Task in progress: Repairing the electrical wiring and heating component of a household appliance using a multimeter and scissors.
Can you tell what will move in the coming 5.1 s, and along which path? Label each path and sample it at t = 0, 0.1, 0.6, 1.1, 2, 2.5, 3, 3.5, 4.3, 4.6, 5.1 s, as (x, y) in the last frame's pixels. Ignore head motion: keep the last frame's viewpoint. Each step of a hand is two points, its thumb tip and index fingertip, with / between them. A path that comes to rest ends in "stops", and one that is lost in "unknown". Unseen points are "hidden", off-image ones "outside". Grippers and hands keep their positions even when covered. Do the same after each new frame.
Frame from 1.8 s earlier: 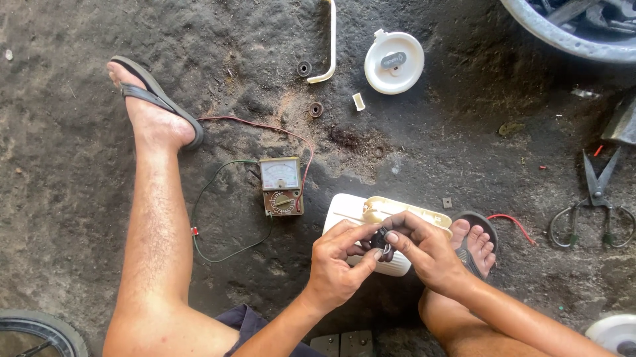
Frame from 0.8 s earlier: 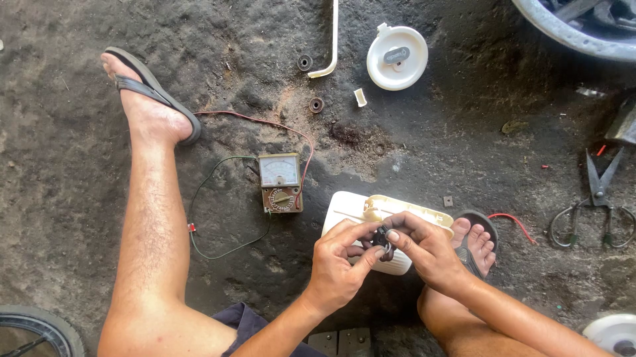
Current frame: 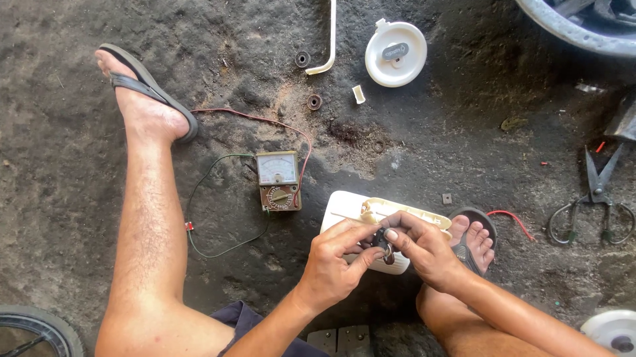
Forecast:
black kettle switch: (383, 245) (383, 244) (384, 244) (385, 245) (378, 234) (381, 241) (382, 245) (380, 243) (383, 233) (385, 232) (389, 234)
left hand: (381, 252)/(381, 225) (380, 252)/(382, 223) (378, 249)/(383, 224) (377, 249)/(384, 226) (378, 245)/(373, 225) (378, 252)/(372, 237) (375, 256)/(373, 235) (374, 255)/(372, 236) (385, 244)/(379, 228) (382, 244)/(382, 225) (381, 243)/(383, 231)
right hand: (390, 234)/(381, 229) (389, 233)/(379, 229) (387, 234)/(378, 228) (387, 235)/(378, 231) (389, 243)/(383, 217) (391, 253)/(386, 232) (393, 254)/(387, 233) (392, 251)/(386, 234) (394, 242)/(394, 221) (397, 238)/(394, 220) (400, 243)/(399, 219)

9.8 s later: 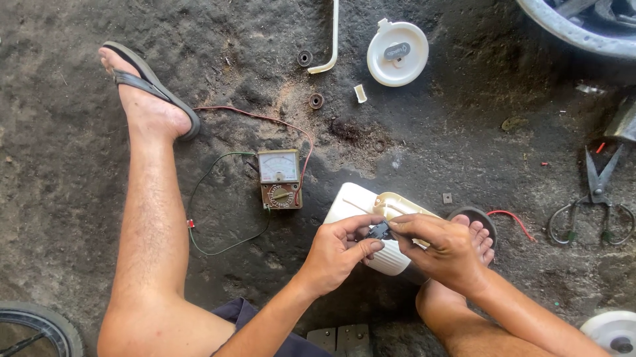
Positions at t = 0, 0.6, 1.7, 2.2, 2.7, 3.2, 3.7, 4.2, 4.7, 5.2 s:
left hand: (380, 245)/(383, 219) (382, 246)/(384, 220) (381, 243)/(383, 218) (377, 233)/(375, 227) (372, 237)/(370, 231) (371, 235)/(366, 228) (370, 225)/(365, 223) (370, 224)/(367, 223) (374, 223)/(374, 223) (371, 215)/(372, 220)
right hand: (399, 239)/(395, 226) (398, 239)/(395, 226) (397, 237)/(395, 225) (400, 243)/(396, 226) (392, 246)/(387, 226) (390, 244)/(382, 222) (385, 239)/(381, 218) (386, 238)/(383, 216) (388, 237)/(385, 216) (385, 233)/(382, 211)

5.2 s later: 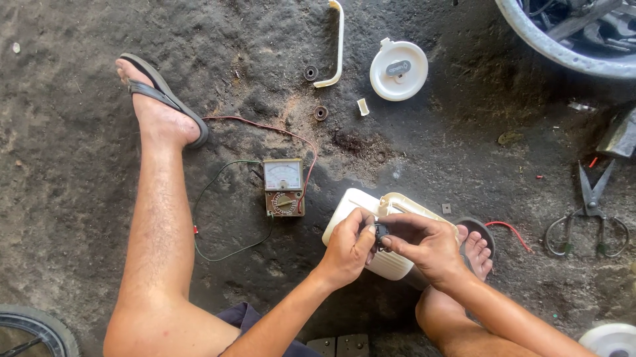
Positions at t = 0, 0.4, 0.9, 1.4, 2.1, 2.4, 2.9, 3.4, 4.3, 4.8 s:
black kettle switch: (381, 234) (381, 235) (381, 231) (379, 227) (379, 237) (380, 239) (385, 239) (398, 227) (408, 222) (401, 236)
left hand: (373, 225)/(374, 230) (371, 224)/(374, 229) (372, 223)/(373, 226) (369, 223)/(372, 225) (372, 230)/(370, 221) (371, 232)/(372, 223) (373, 241)/(378, 226) (375, 166)/(380, 159) (374, 188)/(378, 178) (398, 258)/(398, 229)
right hand: (387, 242)/(384, 221) (387, 243)/(384, 221) (388, 243)/(394, 219) (385, 240)/(387, 219) (386, 245)/(383, 226) (385, 246)/(383, 223) (388, 242)/(390, 211) (404, 227)/(402, 206) (411, 240)/(412, 202) (402, 251)/(404, 218)

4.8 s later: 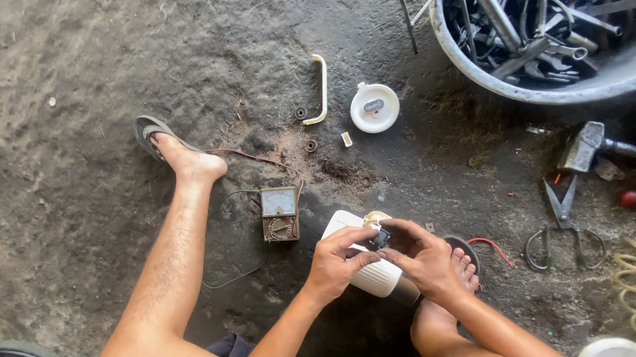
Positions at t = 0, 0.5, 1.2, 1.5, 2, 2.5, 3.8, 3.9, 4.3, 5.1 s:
left hand: (376, 257)/(375, 232) (365, 238)/(371, 230) (368, 240)/(367, 229) (367, 241)/(368, 227) (368, 240)/(367, 230) (366, 241)/(368, 218) (370, 247)/(364, 242) (369, 245)/(363, 243) (368, 246)/(362, 242) (362, 234)/(366, 221)
right hand: (383, 253)/(383, 224) (389, 240)/(383, 225) (387, 236)/(384, 224) (385, 240)/(384, 225) (384, 239)/(384, 225) (382, 242)/(386, 220) (379, 245)/(378, 231) (379, 245)/(379, 233) (382, 245)/(380, 232) (393, 244)/(387, 223)

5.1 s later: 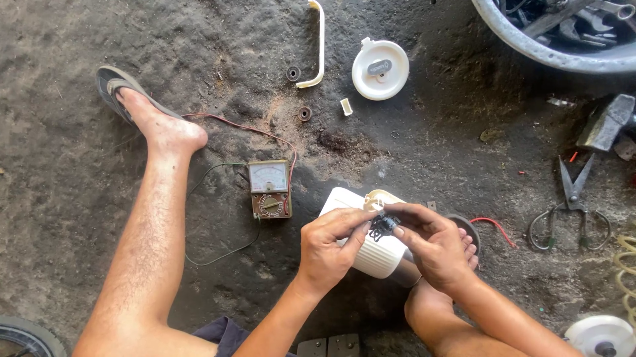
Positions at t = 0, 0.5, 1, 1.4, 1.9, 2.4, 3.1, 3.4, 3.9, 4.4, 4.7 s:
black kettle switch: (383, 226) (384, 225) (387, 224) (395, 223) (395, 224) (396, 225) (388, 226) stops
small black switch cover: (380, 216) (379, 214) (366, 186) (410, 151) (409, 143) stops
left hand: (367, 224)/(373, 210) (373, 223)/(373, 209) (359, 185)/(360, 178) (405, 153)/(406, 143) (404, 142)/(403, 139) (399, 140)/(395, 134) (393, 245)/(378, 218) (382, 237)/(379, 221) (380, 234)/(377, 221) (386, 237)/(381, 222) (390, 238)/(386, 221)
right hand: (396, 232)/(390, 208) (398, 231)/(390, 208) (402, 224)/(390, 204) (410, 221)/(394, 202) (410, 222)/(393, 203) (410, 223)/(394, 205) (404, 225)/(390, 207) stops

